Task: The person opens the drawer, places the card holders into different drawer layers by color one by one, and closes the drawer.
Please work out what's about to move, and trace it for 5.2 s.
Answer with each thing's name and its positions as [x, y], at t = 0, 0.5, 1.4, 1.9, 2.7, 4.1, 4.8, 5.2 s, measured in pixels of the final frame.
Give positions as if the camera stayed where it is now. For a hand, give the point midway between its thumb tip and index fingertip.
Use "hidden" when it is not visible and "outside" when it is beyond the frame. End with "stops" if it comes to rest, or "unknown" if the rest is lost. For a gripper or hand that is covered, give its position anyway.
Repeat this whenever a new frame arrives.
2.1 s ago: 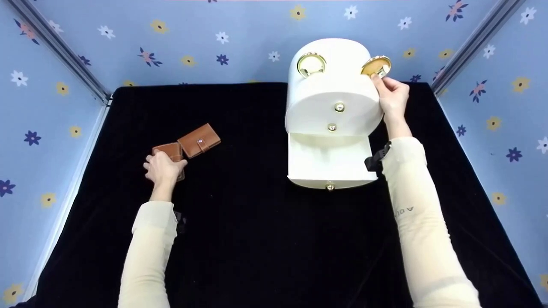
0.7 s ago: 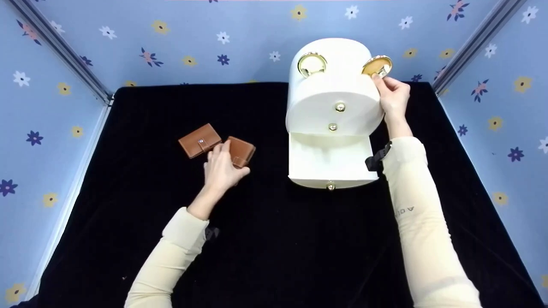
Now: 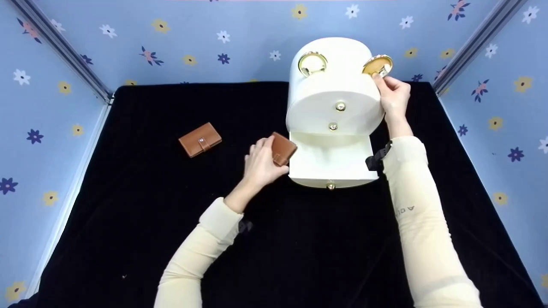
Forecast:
dark brown leather card holder: [277, 148] [300, 147] [326, 150] [322, 164] stops
left hand: [273, 147] [295, 146] [321, 149] [321, 147] [292, 132] [213, 129] [199, 132] unknown

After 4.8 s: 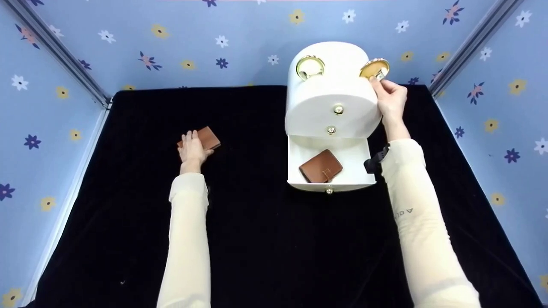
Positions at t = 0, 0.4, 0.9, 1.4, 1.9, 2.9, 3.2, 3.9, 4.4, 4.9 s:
tan leather card holder with silver clasp: [200, 141] [200, 141] [200, 142] [201, 142] [202, 142] [220, 140] [231, 142] [255, 146] [278, 154] [304, 155]

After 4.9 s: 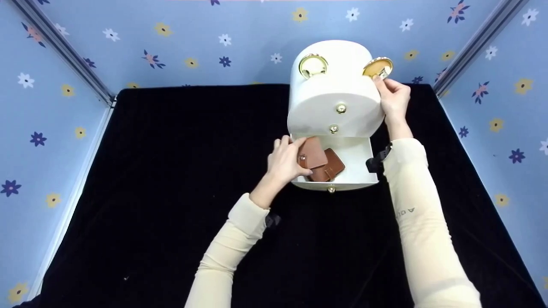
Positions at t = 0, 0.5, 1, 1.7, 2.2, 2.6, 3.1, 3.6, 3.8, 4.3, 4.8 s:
tan leather card holder with silver clasp: [307, 154] [321, 155] [322, 166] stops
left hand: [304, 151] [319, 151] [322, 149] [327, 157] [331, 177] [329, 188] [328, 194] [330, 192] [329, 190] [329, 189] [329, 185]

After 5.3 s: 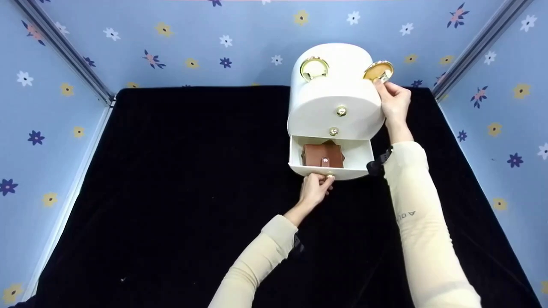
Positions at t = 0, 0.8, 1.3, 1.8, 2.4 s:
white drawer with gold knob: [330, 157] [331, 151] [330, 147] stops
left hand: [327, 177] [326, 162] [325, 155] [324, 150] [324, 146]

